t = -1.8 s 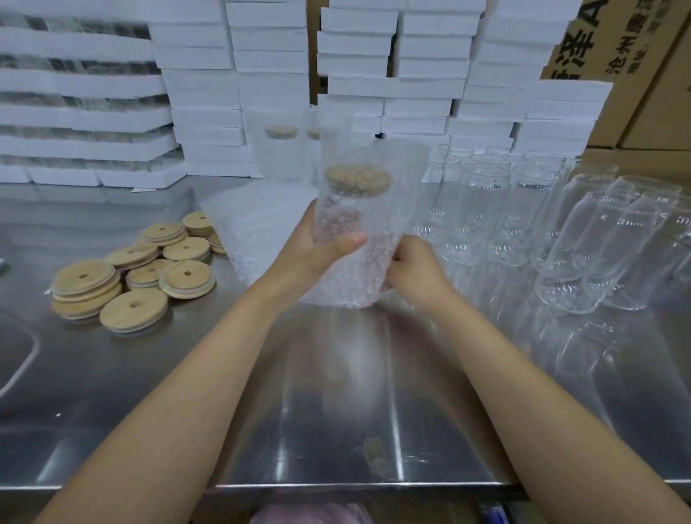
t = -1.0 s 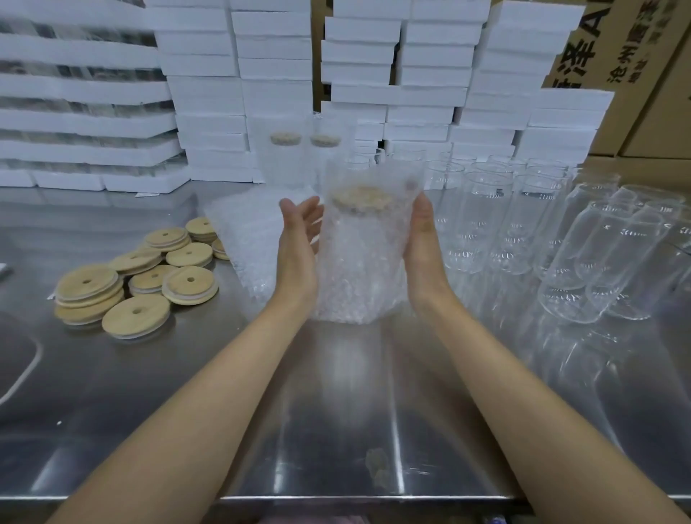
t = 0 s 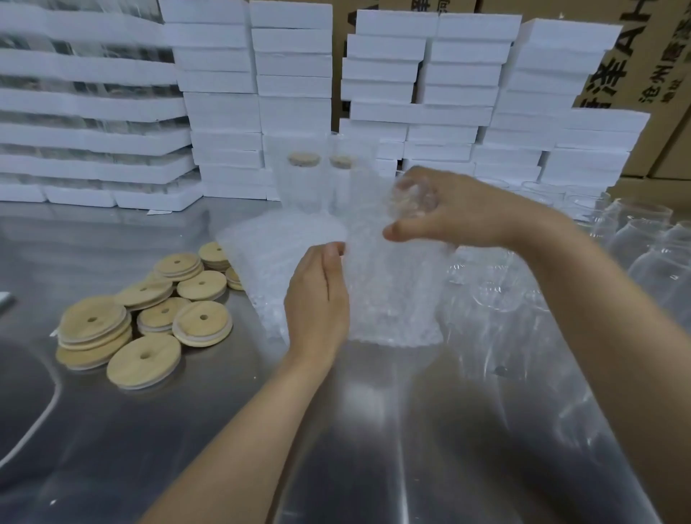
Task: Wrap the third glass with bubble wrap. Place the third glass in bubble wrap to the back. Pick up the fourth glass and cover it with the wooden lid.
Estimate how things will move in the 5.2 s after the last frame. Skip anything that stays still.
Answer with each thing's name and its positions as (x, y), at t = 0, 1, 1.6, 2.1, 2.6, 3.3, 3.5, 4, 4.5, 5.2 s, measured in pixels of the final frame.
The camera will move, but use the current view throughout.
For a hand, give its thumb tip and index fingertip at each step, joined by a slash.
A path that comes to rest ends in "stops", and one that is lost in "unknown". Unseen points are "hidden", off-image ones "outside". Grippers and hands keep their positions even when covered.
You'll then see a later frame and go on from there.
bubble-wrapped glass with wooden lid: (397, 265) (315, 183) (310, 183) (319, 192) stops
clear drinking glass: (503, 270) (503, 270) (503, 270) (503, 270) (503, 270) (522, 255) (503, 247) (402, 261) (429, 255) (406, 278)
left hand: (327, 245)/(350, 248) (322, 290)/(324, 270) (326, 289)/(321, 266) (378, 302)/(336, 247) (327, 272)/(326, 277) (341, 270)/(330, 279) (375, 267)/(374, 249) (350, 257)/(382, 277) (344, 242)/(358, 262) (239, 331)/(221, 309)
right hand: (379, 228)/(387, 189) (299, 162)/(314, 139) (293, 150)/(316, 116) (384, 279)/(374, 283) (407, 284)/(399, 268) (481, 263)/(568, 229) (458, 247)/(572, 205) (370, 298)/(430, 211) (395, 267)/(462, 204) (413, 263)/(403, 249)

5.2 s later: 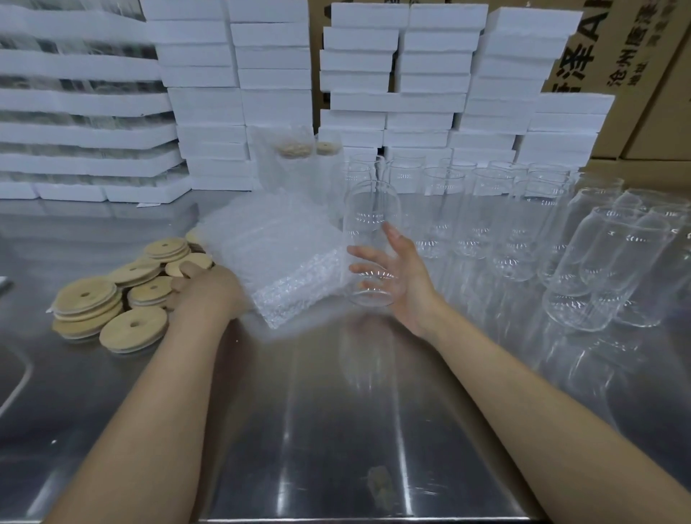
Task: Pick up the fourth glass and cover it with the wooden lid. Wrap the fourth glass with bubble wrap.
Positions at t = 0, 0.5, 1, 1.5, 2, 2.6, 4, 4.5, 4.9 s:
clear drinking glass: (373, 244) (368, 247) (326, 281) (336, 274) (337, 275) (348, 274) (402, 238) (400, 240) (406, 236)
round wooden lid: (186, 294) (169, 204) (298, 206) (315, 210) (325, 211) (349, 211) (433, 190) (430, 191) (440, 196)
bubble wrap pouch: (279, 259) (279, 259) (279, 259) (279, 259) hidden hidden (299, 270) (251, 195) (301, 205)
left hand: (224, 305)/(208, 286) (197, 195)/(123, 171) (288, 191)/(276, 190) (301, 203)/(322, 198) (348, 228)/(340, 199) (370, 235)/(359, 202) (279, 224)/(270, 219) (192, 190)/(190, 209) (347, 258)/(326, 245)
right hand: (380, 231)/(375, 223) (367, 242)/(376, 213) (317, 291)/(331, 222) (319, 290)/(350, 207) (322, 294)/(361, 210) (328, 288)/(376, 208) (380, 239)/(459, 197) (380, 241)/(458, 199) (372, 240)/(463, 200)

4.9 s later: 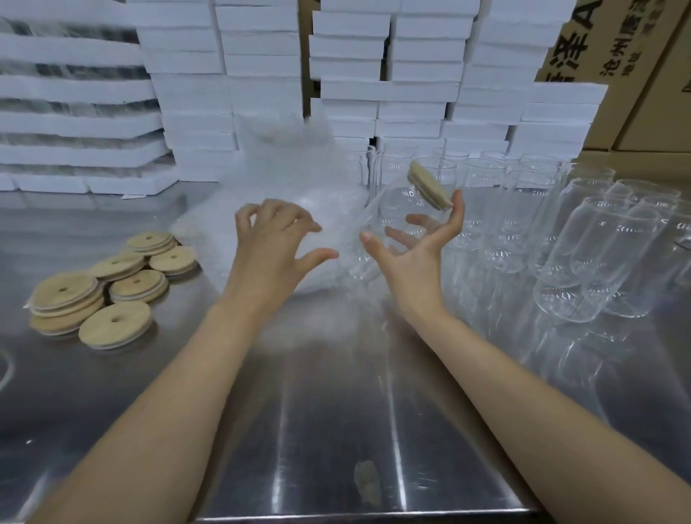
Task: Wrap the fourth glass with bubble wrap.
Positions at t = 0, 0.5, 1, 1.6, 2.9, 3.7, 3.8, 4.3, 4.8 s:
round wooden lid: (430, 186) (450, 186) (453, 190) (452, 194) (421, 231) (431, 233) (431, 231) (447, 219) (468, 218)
bubble wrap pouch: (286, 194) (285, 220) (206, 150) (238, 217) (274, 224) (277, 235) (278, 235) (268, 241) (266, 238)
left hand: (335, 249)/(314, 237) (305, 236)/(284, 223) (128, 164)/(134, 178) (287, 222)/(276, 240) (326, 270)/(340, 257) (333, 275)/(354, 289) (339, 284)/(355, 288) (317, 231)/(323, 212) (311, 229)/(315, 216)
right hand: (361, 231)/(454, 189) (388, 212)/(465, 199) (395, 212)/(466, 204) (397, 209)/(460, 207) (424, 208)/(411, 223) (434, 212)/(416, 230) (436, 212)/(420, 229) (391, 215)/(444, 231) (407, 209)/(470, 230)

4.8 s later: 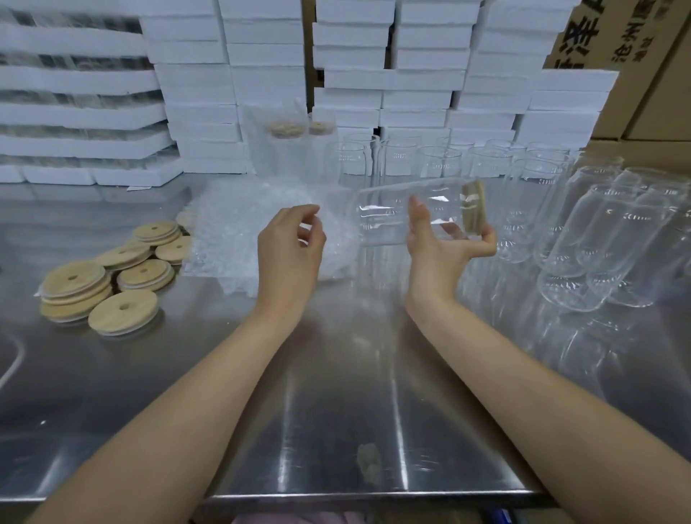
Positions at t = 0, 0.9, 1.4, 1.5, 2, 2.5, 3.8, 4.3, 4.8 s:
clear drinking glass: (410, 213) (394, 215) (372, 215) (362, 209) (345, 206) (324, 200) (421, 186) (369, 221) (362, 239)
round wooden lid: (473, 206) (446, 231) (416, 245) (409, 255) (404, 231) (360, 257) (441, 159) (376, 161) (363, 186)
bubble wrap pouch: (270, 227) (283, 183) (302, 188) (313, 187) (314, 192) (316, 189) (432, 158) (367, 204) (362, 222)
left hand: (314, 218)/(318, 205) (369, 244)/(371, 234) (348, 217)/(377, 206) (374, 243)/(396, 235) (353, 201)/(325, 195) (362, 240)/(323, 194) (322, 176)/(349, 235) (357, 234)/(347, 204) (303, 205)/(327, 199)
right hand: (411, 198)/(474, 219) (407, 204)/(435, 234) (403, 207)/(378, 229) (403, 208)/(362, 224) (382, 211)/(374, 208) (361, 221)/(316, 229) (367, 225)/(395, 190) (362, 230)/(372, 207) (447, 188)/(407, 190)

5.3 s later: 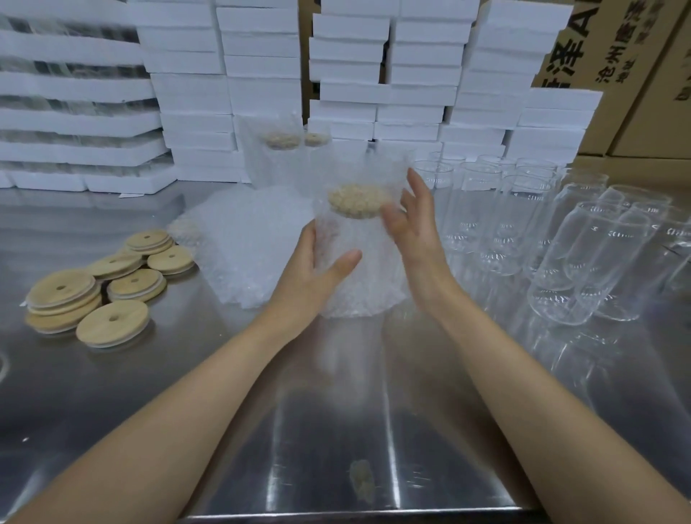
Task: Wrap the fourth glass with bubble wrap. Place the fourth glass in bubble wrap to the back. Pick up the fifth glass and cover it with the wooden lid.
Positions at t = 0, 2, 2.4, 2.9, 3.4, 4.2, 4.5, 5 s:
clear drinking glass: (361, 251) (356, 176) (353, 171) stops
round wooden lid: (360, 200) (359, 140) stops
bubble wrap pouch: (362, 236) (357, 170) (354, 165) stops
clear drinking glass: hidden (349, 202) (349, 202) (349, 202) (350, 199) (380, 227) (377, 226) (368, 231)
left hand: (362, 244)/(339, 217) (333, 273)/(327, 243) (327, 244)/(324, 224) (338, 276)/(339, 247) (329, 270)/(339, 244) (159, 234)/(138, 216) (174, 276)/(138, 261) (184, 263)/(129, 248)
right hand: (376, 200)/(402, 170) (347, 128)/(361, 109) (355, 168)/(360, 185) (368, 240)/(371, 241) (323, 215)/(369, 199) (365, 243)/(390, 240) (364, 237)/(388, 239) (357, 243)/(380, 241)

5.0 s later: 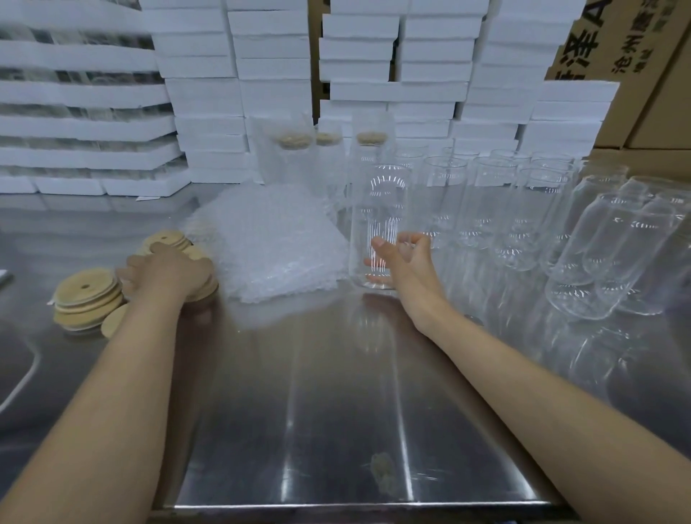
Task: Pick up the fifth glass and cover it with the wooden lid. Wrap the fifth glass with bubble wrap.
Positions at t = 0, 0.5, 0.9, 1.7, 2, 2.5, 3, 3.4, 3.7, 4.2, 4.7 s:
clear drinking glass: (381, 228) (375, 226) (372, 226) (375, 235) (383, 225) (375, 232) (379, 230) (380, 238) (371, 246) (372, 257) (377, 251)
round wooden lid: (146, 270) (250, 189) (316, 208) (338, 218) (395, 165) (377, 176) (380, 173) (404, 191) (386, 196) (398, 212) (404, 208)
bubble wrap pouch: (268, 238) (268, 238) (268, 238) (268, 238) (268, 238) (264, 232) (266, 208) (250, 244) (257, 174) (277, 236) (276, 235)
left hand: (201, 262)/(148, 248) (196, 161)/(269, 172) (317, 196)/(320, 188) (382, 248)/(335, 173) (320, 230)/(310, 199) (293, 237)/(292, 241) (321, 226)/(316, 223) (307, 258)/(305, 256) (220, 162)/(227, 168) (229, 227)/(235, 212) (333, 238)/(323, 268)
right hand: (372, 239)/(394, 238) (360, 248)/(382, 218) (362, 262)/(398, 210) (353, 264)/(384, 215) (373, 234)/(395, 213) (377, 236)/(378, 228) (384, 237)/(393, 216) (374, 240)/(439, 210) (368, 254)/(435, 206) (365, 260)/(399, 221) (368, 246)/(413, 209)

